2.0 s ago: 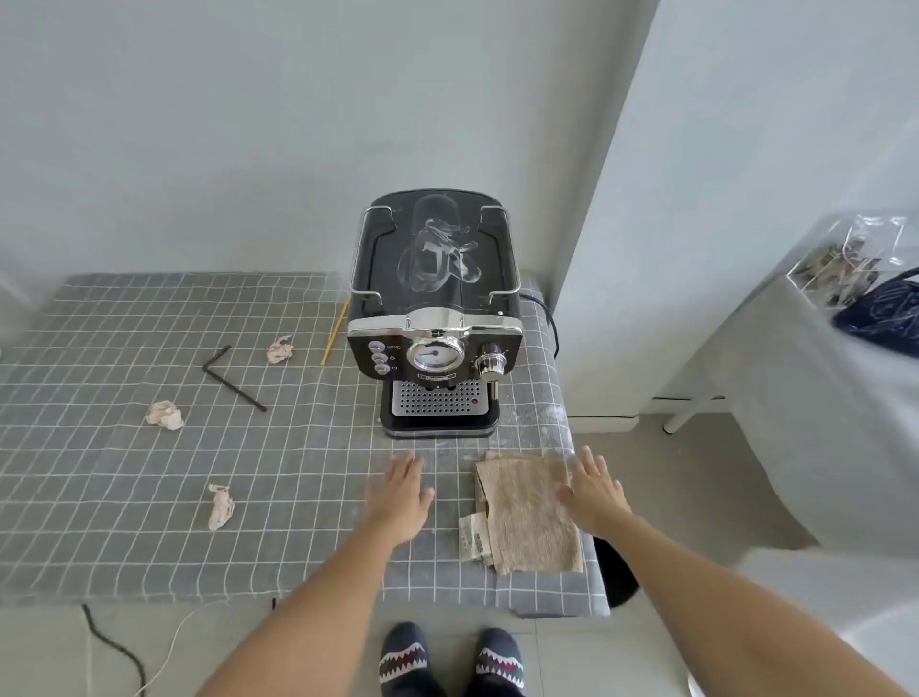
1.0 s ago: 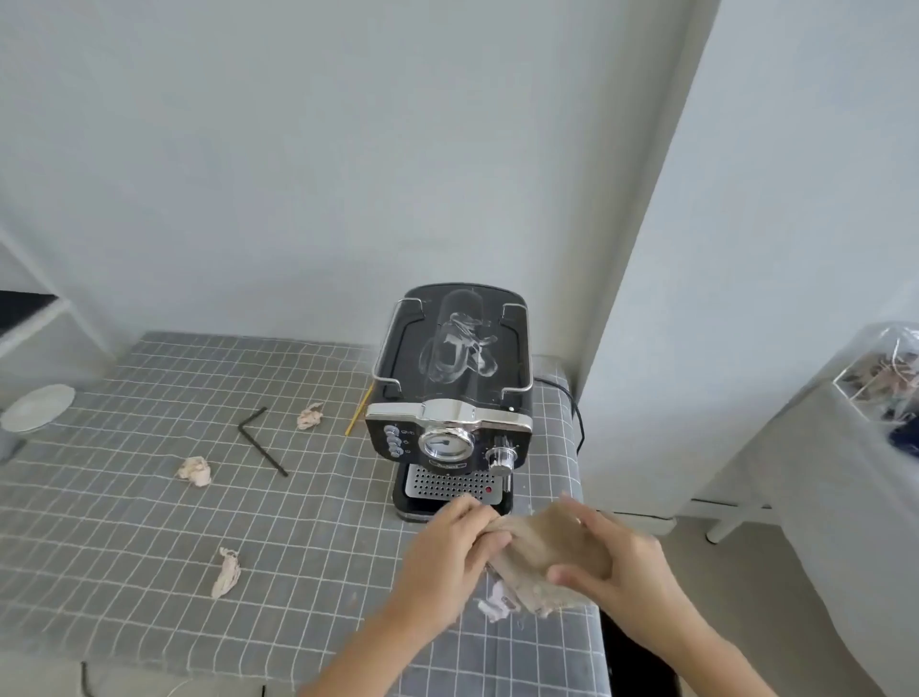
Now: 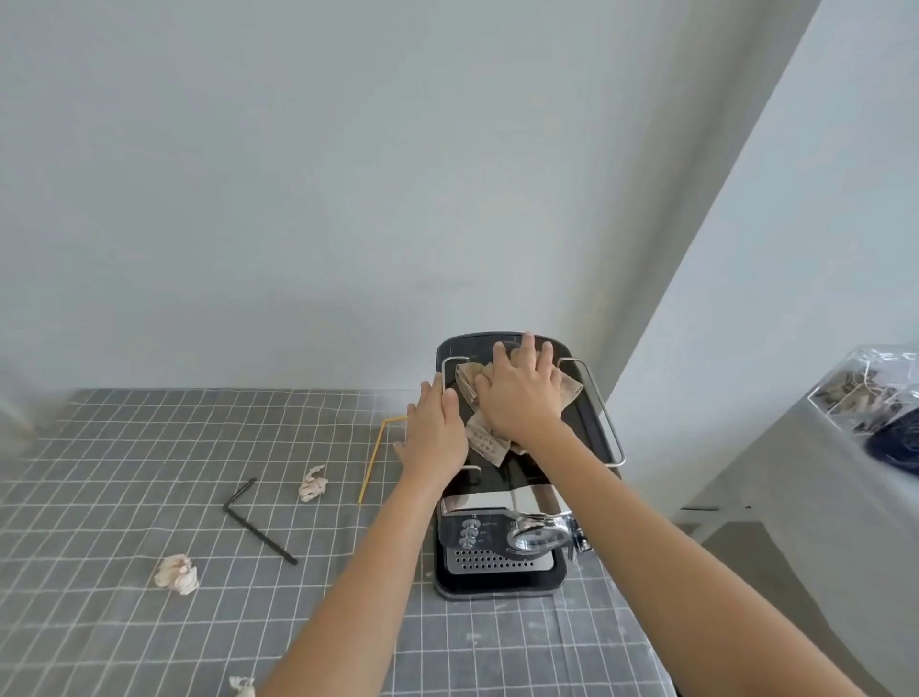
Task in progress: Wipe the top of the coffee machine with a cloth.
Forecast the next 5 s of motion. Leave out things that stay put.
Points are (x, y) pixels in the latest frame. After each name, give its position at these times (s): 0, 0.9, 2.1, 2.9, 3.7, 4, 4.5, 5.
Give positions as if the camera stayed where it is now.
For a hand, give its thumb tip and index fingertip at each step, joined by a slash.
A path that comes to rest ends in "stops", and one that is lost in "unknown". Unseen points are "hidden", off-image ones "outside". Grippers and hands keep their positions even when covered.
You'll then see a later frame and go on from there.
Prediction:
beige cloth: (503, 400) (522, 417) (510, 352) (503, 367) (526, 435) (518, 450) (523, 447) (536, 440)
left hand: (444, 385)/(438, 366) (443, 389)/(438, 362) (442, 387)/(437, 360) (442, 386)/(443, 357) (446, 388)/(450, 360) (441, 387)/(447, 360) (443, 385)/(449, 359) (449, 384)/(455, 356)
right hand: (483, 371)/(505, 340) (505, 390)/(510, 340) (498, 320)/(483, 301) (495, 330)/(489, 307) (510, 398)/(528, 352) (502, 419)/(515, 366) (505, 428)/(501, 372) (569, 361)/(558, 372)

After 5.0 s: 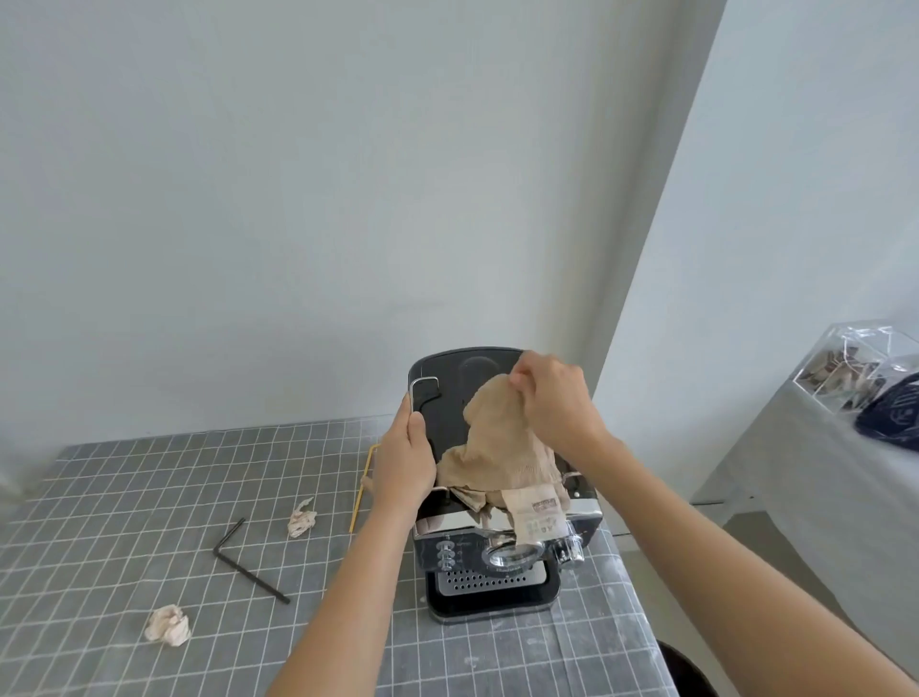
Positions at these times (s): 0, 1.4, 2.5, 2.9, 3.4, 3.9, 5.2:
beige cloth: (503, 457) (488, 434) (568, 545) (574, 555) (495, 489) (513, 441) (477, 401)
left hand: (412, 410)/(418, 380) (435, 409)/(412, 379) stops
right hand: (529, 374)/(519, 387) (474, 392)/(464, 370) (547, 551)/(552, 505) (586, 527)/(590, 491) (501, 429)/(490, 401) (464, 406)/(525, 363) (468, 362)/(476, 350)

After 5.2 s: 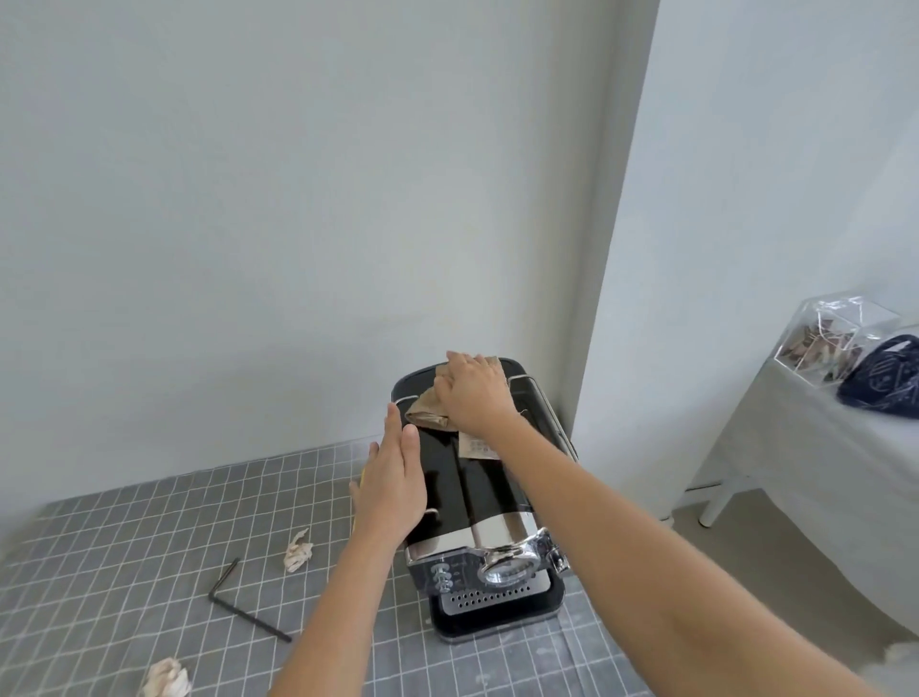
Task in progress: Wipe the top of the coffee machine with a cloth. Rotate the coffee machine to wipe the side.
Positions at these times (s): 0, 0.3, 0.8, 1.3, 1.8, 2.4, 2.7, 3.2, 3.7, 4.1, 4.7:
beige cloth: (457, 417) (482, 503) (540, 563) (635, 625) outside outside outside outside outside outside outside
black coffee machine: (481, 496) (481, 496) (481, 496) (481, 496) (481, 496) (483, 496) (466, 496) (466, 510) (473, 507) (474, 499) (506, 504)
left hand: (410, 425)/(392, 399) (405, 424)/(392, 399) (407, 425)/(393, 399) (405, 425)/(393, 401) (395, 440)/(387, 421) (396, 447)/(386, 441) (387, 422)/(384, 421) (442, 388)/(443, 397) (475, 386)/(472, 393) (483, 388)/(478, 383) (569, 502)/(585, 460)
right hand: (446, 377)/(453, 364) (461, 470)/(473, 434) (530, 556)/(527, 510) (640, 581)/(635, 545) (619, 591)/(609, 579) (556, 408)/(555, 434) (542, 416)/(547, 439) (492, 511)/(489, 535) (459, 525)/(451, 542) (465, 570)/(448, 586) outside/(576, 684)

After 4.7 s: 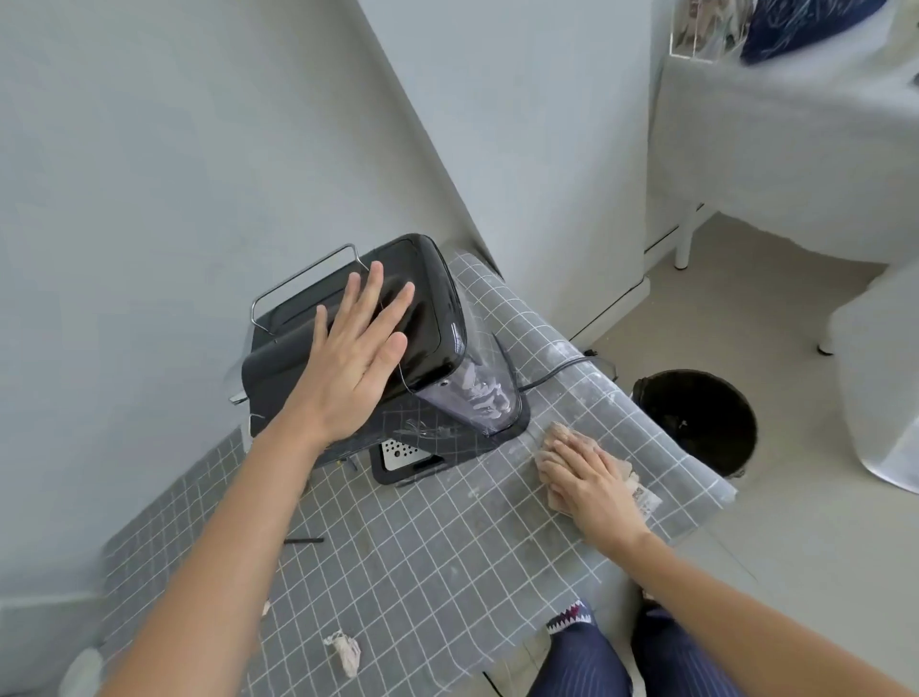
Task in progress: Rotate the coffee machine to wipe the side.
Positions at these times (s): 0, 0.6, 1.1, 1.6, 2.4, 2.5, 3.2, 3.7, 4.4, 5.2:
beige cloth: (592, 477) (474, 363) (452, 398) (453, 434) (451, 412) (475, 413) (474, 435) (490, 403) (501, 426) (446, 450)
left hand: (397, 331)/(409, 282) (395, 333)/(431, 302) (394, 332)/(432, 304) (396, 334)/(435, 307) (394, 330)/(439, 307) (395, 329)/(438, 306) (389, 331)/(436, 308) (388, 339)/(438, 306) (399, 340)/(447, 312) (403, 338)/(446, 306)
right hand: (551, 481)/(540, 459) (499, 337)/(487, 317) (472, 384)/(483, 345) (456, 431)/(493, 402) (453, 395)/(491, 362) (486, 400)/(516, 369) (493, 428)/(526, 414) (504, 394)/(513, 363) (514, 407)/(529, 380) (471, 425)/(494, 420)

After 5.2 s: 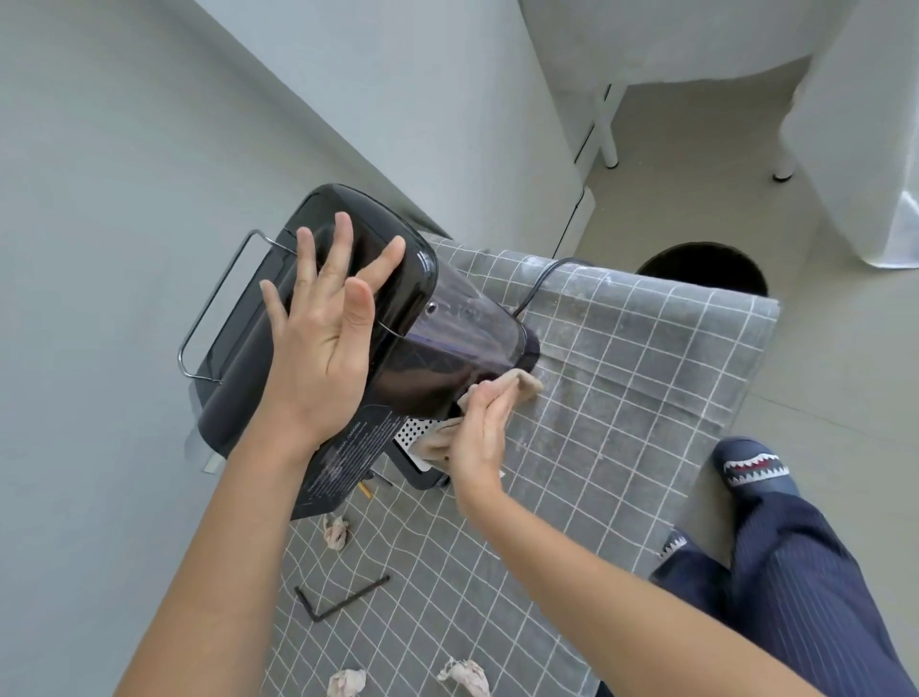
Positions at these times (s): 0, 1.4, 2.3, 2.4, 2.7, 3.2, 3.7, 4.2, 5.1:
beige cloth: (474, 414) (428, 330) (456, 311) (461, 311) (452, 344) (517, 356) (456, 403) (564, 411) (577, 396)
left hand: (359, 275)/(397, 234) (320, 274)/(392, 233) (361, 274)/(392, 229) (362, 274)/(394, 229) (367, 275)/(396, 230) (364, 275)/(394, 230) (362, 273)/(394, 229) (359, 274)/(386, 230) (204, 290)/(229, 291)
right hand: (488, 377)/(510, 366) (385, 344)/(411, 265) (458, 254)/(449, 226) (480, 250)/(443, 247) (428, 318)/(464, 266) (521, 321)/(520, 303) (473, 356)/(457, 376) (530, 411)/(522, 385) (298, 394)/(292, 419)

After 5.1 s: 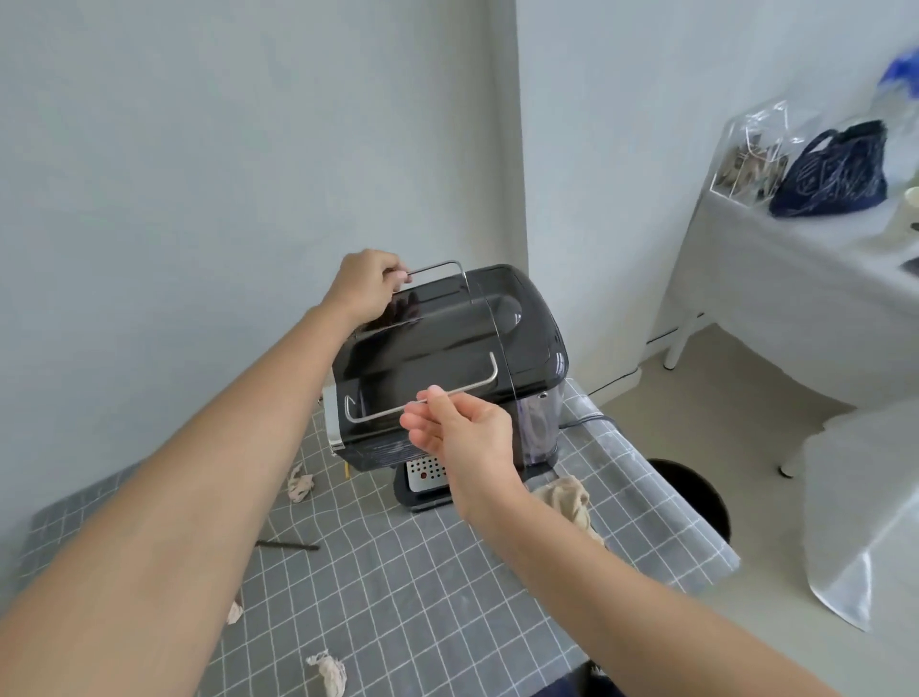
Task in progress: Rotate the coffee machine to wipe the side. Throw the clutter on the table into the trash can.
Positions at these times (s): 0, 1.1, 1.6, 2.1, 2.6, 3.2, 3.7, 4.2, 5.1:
black coffee machine: (448, 381) (443, 365) (441, 367) (460, 350) stops
crumpled tissue: (234, 612) (234, 612) (234, 612) (234, 612) (210, 617) (250, 642) (338, 656) (262, 552) (331, 576)
crumpled tissue: (300, 484) (300, 484) (300, 484) (300, 484) (300, 484) (294, 484) (319, 484) (351, 500) (424, 537)
twisted crumpled tissue: (330, 674) (330, 674) (330, 674) (330, 674) (330, 674) (330, 674) (340, 668) (339, 645) (339, 602)
dark bent straw: (284, 545) (284, 545) (284, 545) (284, 545) (284, 545) (284, 545) (284, 545) (267, 545) (344, 563)
yellow bent straw: (346, 469) (346, 469) (346, 469) (346, 469) (346, 469) (346, 469) (346, 469) (336, 422) (369, 501)
left hand: (397, 273)/(407, 283) (339, 339)/(348, 345) (342, 347)/(346, 352) (164, 510)/(159, 498) (212, 616)/(184, 594) (235, 658)/(240, 617) (356, 664)/(344, 645) (267, 536)/(268, 560) (346, 567)/(353, 574)
right hand: (432, 393)/(414, 403) (476, 268)/(486, 270) (475, 266)/(501, 274) (223, 362)/(258, 359) (242, 492)/(268, 495) (295, 495)/(271, 468) (319, 486)/(311, 488) (340, 454)/(359, 449) (409, 541)/(402, 545)

